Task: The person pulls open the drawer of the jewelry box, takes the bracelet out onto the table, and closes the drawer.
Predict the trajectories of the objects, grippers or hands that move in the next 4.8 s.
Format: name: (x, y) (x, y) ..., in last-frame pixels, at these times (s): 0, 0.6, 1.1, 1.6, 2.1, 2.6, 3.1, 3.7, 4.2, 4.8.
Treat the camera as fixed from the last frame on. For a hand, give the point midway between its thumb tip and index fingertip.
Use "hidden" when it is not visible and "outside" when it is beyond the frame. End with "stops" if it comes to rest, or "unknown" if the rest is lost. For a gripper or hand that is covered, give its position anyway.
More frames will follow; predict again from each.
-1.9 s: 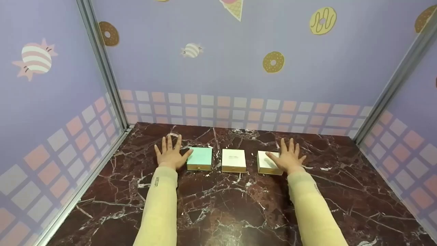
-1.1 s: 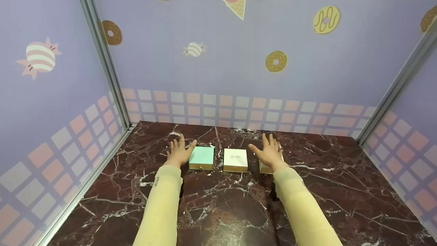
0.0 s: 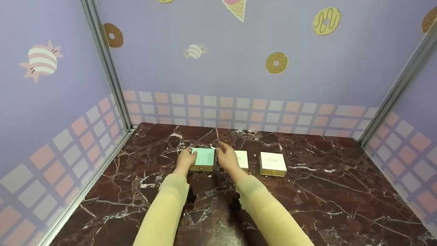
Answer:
mint green jewelry box: (203, 159) (203, 159) (202, 163) (201, 168) (206, 174) (213, 182) (222, 190) (229, 193) (232, 194) (234, 194)
left hand: (191, 147) (191, 150) (190, 154) (190, 157) (197, 163) (204, 171) (215, 182) (223, 182) (226, 188) (225, 183)
right hand: (217, 142) (211, 154) (209, 158) (210, 164) (214, 171) (221, 178) (231, 185) (239, 183) (241, 183) (244, 182)

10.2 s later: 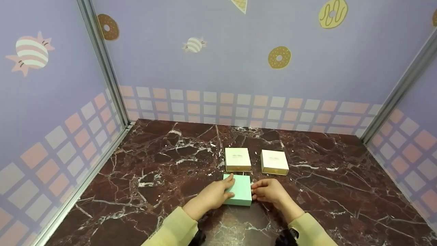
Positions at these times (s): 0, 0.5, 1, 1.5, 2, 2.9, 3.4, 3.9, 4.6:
right hand: (249, 187) (247, 186) (248, 187) (249, 187) (250, 188) (254, 188) (257, 188) (259, 189) (263, 189)

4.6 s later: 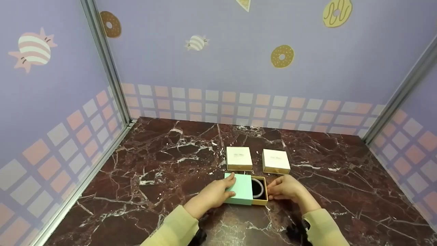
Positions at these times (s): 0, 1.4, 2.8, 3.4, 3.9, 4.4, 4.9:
right hand: (264, 188) (269, 188) (272, 189) (272, 189) (273, 177) (266, 174) (262, 178)

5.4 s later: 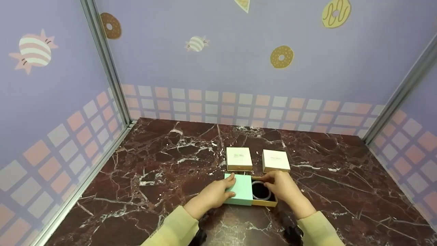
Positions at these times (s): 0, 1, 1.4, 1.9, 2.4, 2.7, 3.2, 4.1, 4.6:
pale bangle bracelet: (261, 190) (262, 190) (262, 190) (263, 189) (263, 189) (263, 189) (265, 187) (285, 183) (298, 185)
right hand: (261, 180) (261, 177) (259, 178) (262, 178) (263, 178) (262, 177) (266, 176) (285, 172) (296, 175)

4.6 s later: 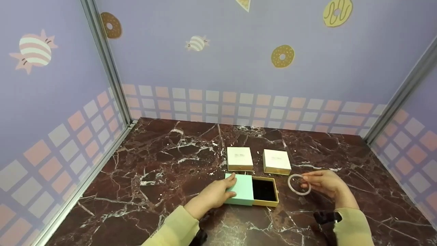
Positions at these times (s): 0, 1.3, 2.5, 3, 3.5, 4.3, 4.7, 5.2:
pale bangle bracelet: (299, 184) (303, 192) (303, 193) (303, 193) (303, 194) (303, 194) (303, 194) hidden
right hand: (297, 175) (301, 181) (303, 183) (303, 182) (301, 177) (284, 176) (275, 181) (272, 185)

